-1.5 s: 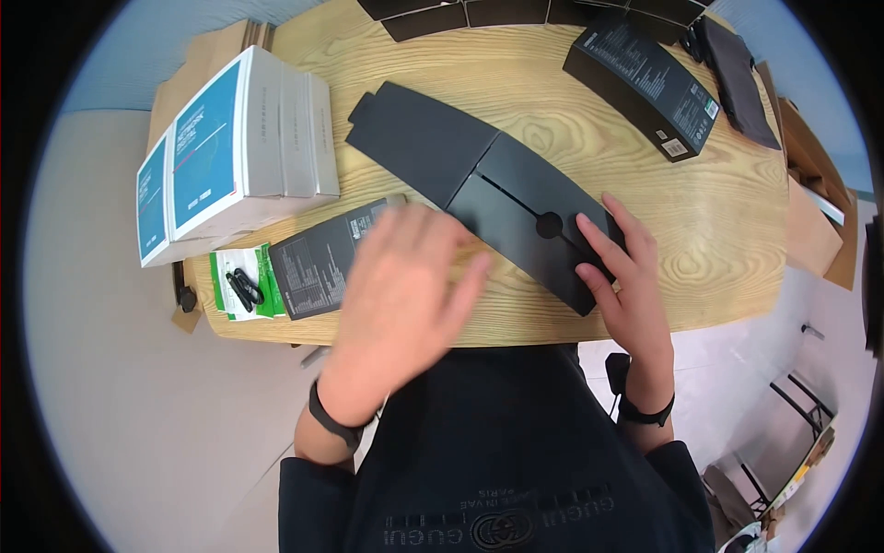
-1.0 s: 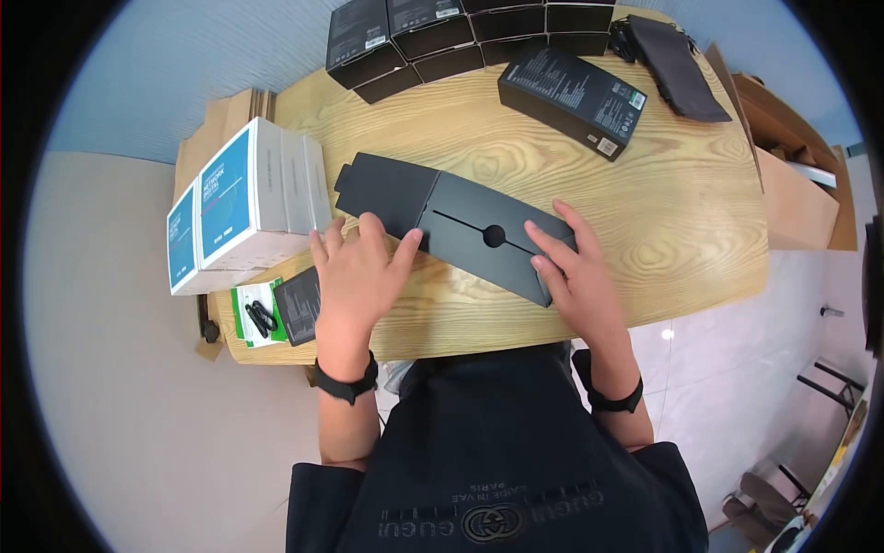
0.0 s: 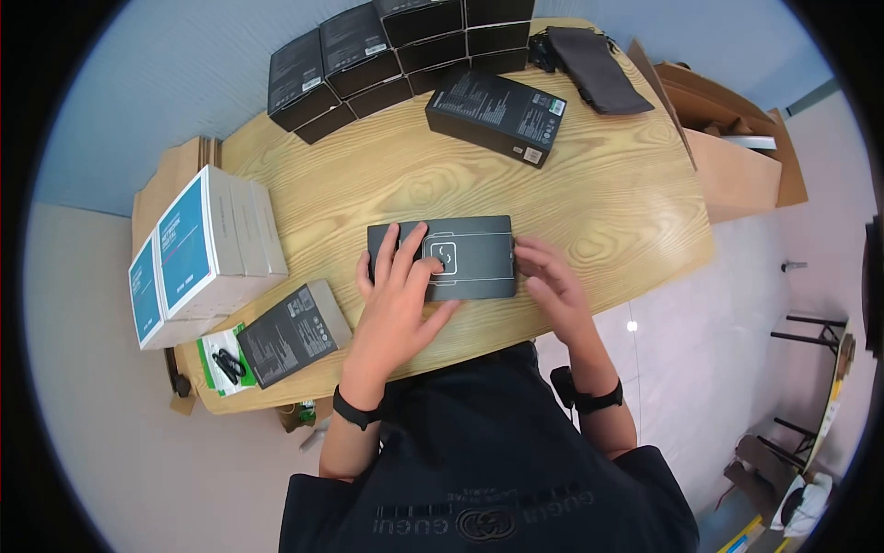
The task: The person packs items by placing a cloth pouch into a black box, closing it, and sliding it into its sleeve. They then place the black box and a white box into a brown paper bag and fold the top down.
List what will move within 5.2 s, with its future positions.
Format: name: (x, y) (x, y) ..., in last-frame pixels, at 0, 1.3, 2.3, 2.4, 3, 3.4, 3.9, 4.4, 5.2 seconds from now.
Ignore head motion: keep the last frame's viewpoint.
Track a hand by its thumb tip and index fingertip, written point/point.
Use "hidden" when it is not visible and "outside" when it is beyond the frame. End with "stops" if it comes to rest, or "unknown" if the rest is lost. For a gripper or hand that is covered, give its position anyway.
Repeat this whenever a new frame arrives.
black inner box with robot face: (442, 259) (438, 273) (450, 279) (448, 278) (439, 260) (430, 304) (431, 306) (429, 304) (472, 304)
black printed box sleeve: (294, 333) (294, 333) (294, 333) (294, 333) (305, 332) (310, 333) (317, 336) (324, 337) (330, 340)
left hand: (452, 302)/(436, 270) (433, 319)/(420, 264) (381, 388)/(376, 313) (329, 383)/(302, 313) (297, 381)/(264, 319) (296, 377)/(271, 321) (301, 379)/(278, 322) (312, 378)/(286, 323) (322, 379)/(290, 320)
right hand: (525, 284)/(521, 244) (516, 255)/(516, 242) (505, 265)/(515, 222) (492, 256)/(512, 207) (484, 268)/(477, 248) (469, 309)/(468, 242) (474, 323)/(441, 269) (474, 316)/(440, 266) (508, 283)/(509, 269)

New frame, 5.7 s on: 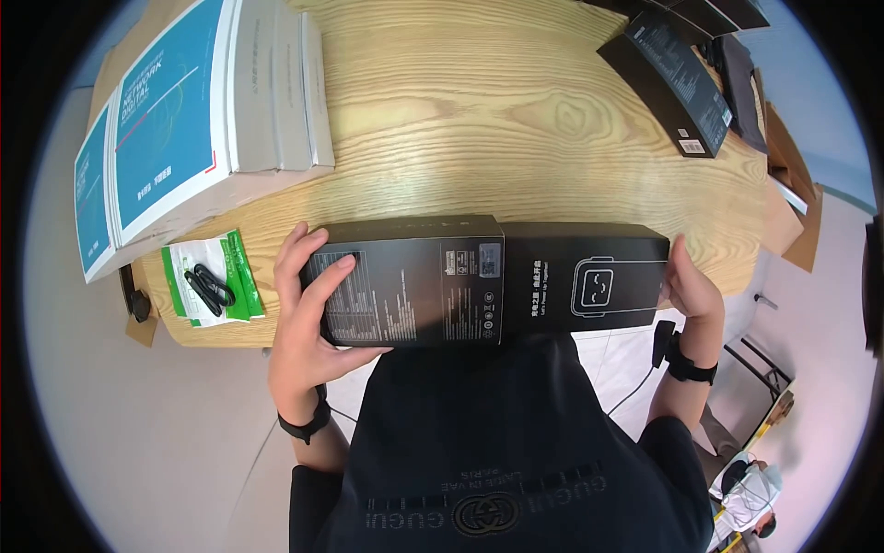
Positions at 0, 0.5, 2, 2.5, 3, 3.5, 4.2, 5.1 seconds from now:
black printed box sleeve: (409, 283) (415, 282) (471, 284) (419, 287) (426, 270) (444, 303) (483, 285) (463, 282)
black box sleeve with green label: (667, 83) (667, 83) (667, 83) (638, 93) (623, 166) (634, 147) stops
left hand: (387, 338)/(353, 263) (389, 336)/(376, 263) (419, 331)/(411, 240) (398, 342)/(348, 264) (388, 327)/(345, 240) (403, 361)/(341, 248) (398, 314)/(359, 237) (502, 379)/(427, 266)
right hand: (663, 236)/(630, 261) (659, 234)/(631, 215) (595, 268)/(612, 188) (660, 158)/(675, 64) (643, 226)/(668, 132) (537, 360)/(530, 262) (539, 352)/(555, 296) (508, 353)/(521, 257)

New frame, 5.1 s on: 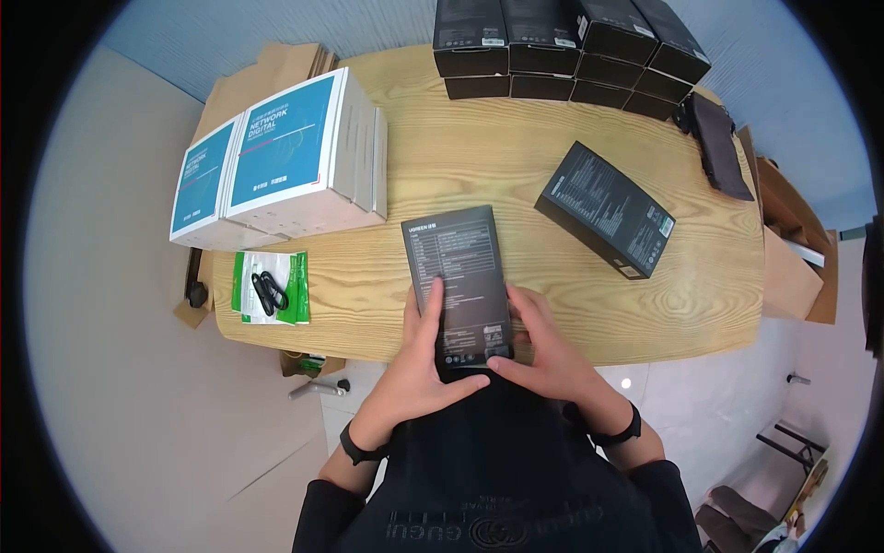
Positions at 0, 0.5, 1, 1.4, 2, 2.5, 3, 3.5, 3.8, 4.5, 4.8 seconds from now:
black inner box with robot face: hidden hidden hidden hidden hidden hidden hidden (602, 221) (614, 201) (596, 201) (604, 239)
black printed box sleeve: (457, 288) (554, 34) (565, 14) outside hidden hidden hidden hidden hidden hidden hidden
black box sleeve with green label: (606, 209) (606, 209) (606, 209) (606, 209) (606, 209) (560, 228) (510, 240) (512, 230) (521, 230) (423, 256) (439, 252)
left hand: (486, 384)/(435, 276) (511, 122)/(504, 30) (532, 99)/(538, 7) (521, 43)/outside (598, 103)/(611, 35) (534, 271)/(531, 184) (497, 320)/(405, 230) (463, 272)/(415, 234) (441, 275)/(423, 244) (405, 300)/(330, 280) (600, 327)/(557, 185)
right hand: (493, 361)/(506, 284) (609, 196)/(608, 85) (750, 185)/(736, 128) (715, 160)/(711, 111) (699, 151)/(696, 95) (599, 229)/(587, 136) (572, 275)/(530, 141) (576, 276)/(555, 134) (607, 275)/(573, 120) (654, 251)/(615, 111) (639, 292)/(584, 150)

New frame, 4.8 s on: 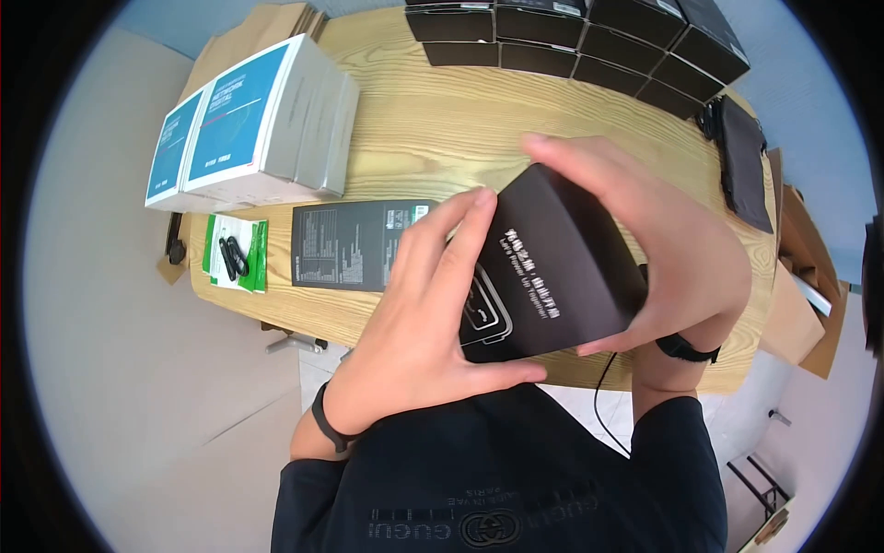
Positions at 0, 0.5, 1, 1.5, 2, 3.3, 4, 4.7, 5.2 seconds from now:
black inner box with robot face: (546, 270) (528, 278) (563, 259) (540, 238) (533, 225) (494, 210) (514, 203) (493, 166) (493, 166)
dark gray cloth pouch: (745, 163) (745, 163) (745, 163) (745, 163) (745, 163) (745, 163) (743, 157) (756, 164) (771, 171)
left hand: (529, 370)/(490, 189) (517, 368)/(482, 217) (499, 371)/(479, 243) (481, 328)/(469, 211) (587, 268)/(517, 83) (493, 280)/(502, 252) (496, 329)/(523, 272) (506, 352)/(535, 294) (453, 394)/(466, 367)
right hand: (586, 343)/(529, 145) (579, 342)/(522, 161) (629, 334)/(573, 144) (620, 264)/(560, 130) (607, 235)/(564, 124) (578, 236)/(532, 151) (728, 177)/(749, 169) (782, 175)/(779, 172) (837, 198)/(826, 178)

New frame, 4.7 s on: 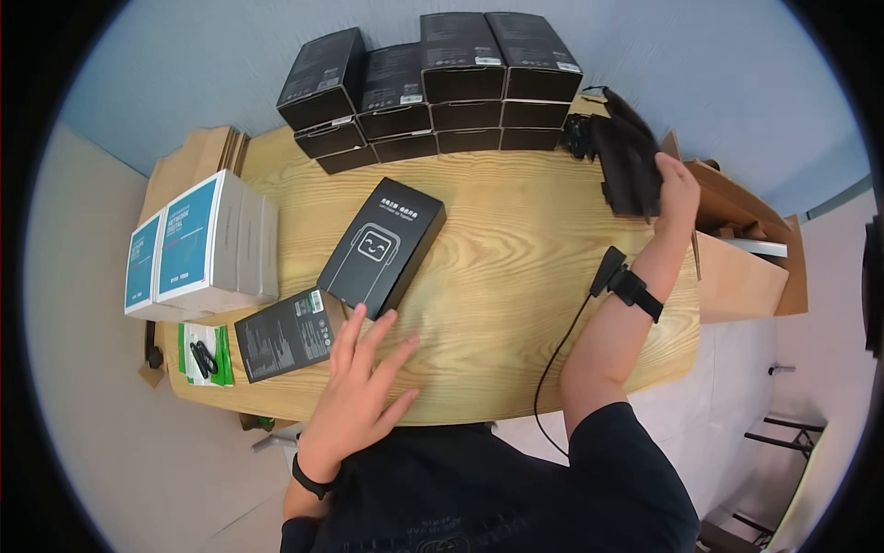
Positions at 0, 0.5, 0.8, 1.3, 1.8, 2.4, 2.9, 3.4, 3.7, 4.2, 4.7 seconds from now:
dark gray cloth pouch: (630, 159) (585, 167) (416, 271) (492, 279) (480, 278) stops
black sleeved box: (330, 138) (330, 138) (330, 138) (330, 138) (330, 138) (330, 138) (330, 138) (330, 138) (356, 124) (339, 129) (303, 128)
black sleeved box: (394, 88) (394, 88) (394, 88) (394, 88) (394, 88) (394, 88) (401, 104) (396, 105) (393, 123) (372, 115) (324, 134)
black sleeved box: (347, 160) (347, 160) (347, 160) (347, 160) (347, 160) (347, 160) (347, 160) (347, 160) (346, 159) (354, 155) (309, 168)
black sleeved box: (405, 147) (405, 147) (405, 147) (405, 147) (405, 147) (405, 147) (405, 147) (405, 147) (403, 150) (408, 147) (359, 145)
left hand: (410, 394)/(414, 343) (369, 431)/(368, 406) (388, 396)/(385, 347) (411, 416)/(421, 402) (337, 485)/(343, 477) (320, 460)/(328, 440) (325, 449)/(332, 429) (330, 460)/(342, 437) (327, 456)/(337, 434) (329, 458)/(340, 436) (336, 454)/(344, 433)
right hand: (658, 156)/(657, 154) (679, 144)/(663, 133) (489, 286)/(476, 276) (572, 278)/(565, 263) (577, 271)/(580, 251) (443, 121)/(417, 83) (433, 118)/(429, 85) (427, 117)/(419, 88) (419, 130)/(410, 110) (418, 163)/(415, 121) (386, 169)/(367, 133)

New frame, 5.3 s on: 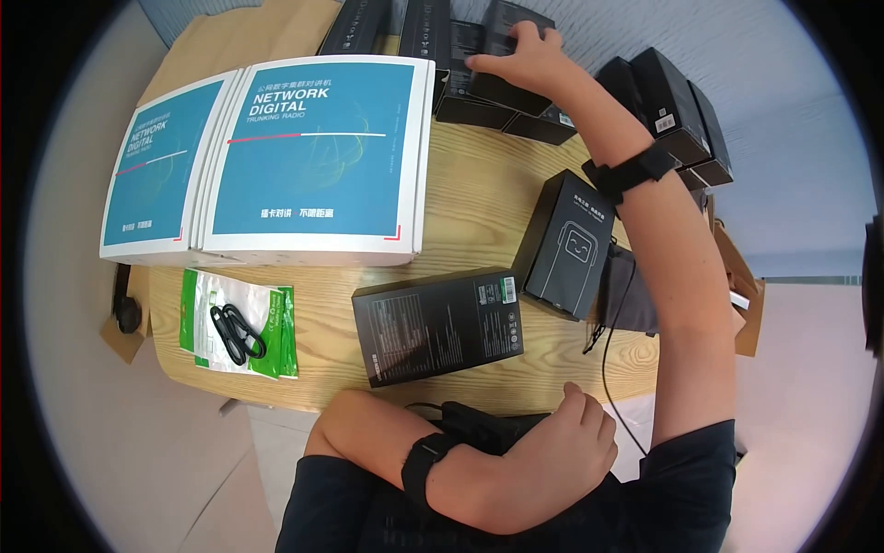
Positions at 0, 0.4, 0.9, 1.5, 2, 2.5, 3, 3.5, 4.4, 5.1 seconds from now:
black printed box sleeve: (359, 28) (359, 28) (359, 28) (359, 28) (359, 28) (359, 28) (359, 28) (357, 40) (566, 40) (539, 17)
black sleeved box: (425, 30) (425, 30) (406, 26) (482, 55) stops
black sleeved box: (511, 58) (530, 60) (534, 41) (534, 41) (563, 74) (532, 87) stops
left hand: (578, 454)/(582, 434) (574, 466)/(576, 442) (577, 463)/(581, 435) (572, 467)/(574, 443) (571, 466)/(577, 441) (575, 458)/(577, 435) (577, 454)/(578, 427) (577, 448)/(587, 412) (570, 461)/(575, 437) (571, 467)/(576, 444)
right hand: (485, 67)/(519, 32) (508, 74)/(529, 21) (397, 38)/(437, 9) (497, 49)/(502, 25) (548, 53)/(556, 39) (464, 52)/(481, 23) (370, 18)/outside (354, 53)/(357, 25) (601, 36)/(591, 29) outside

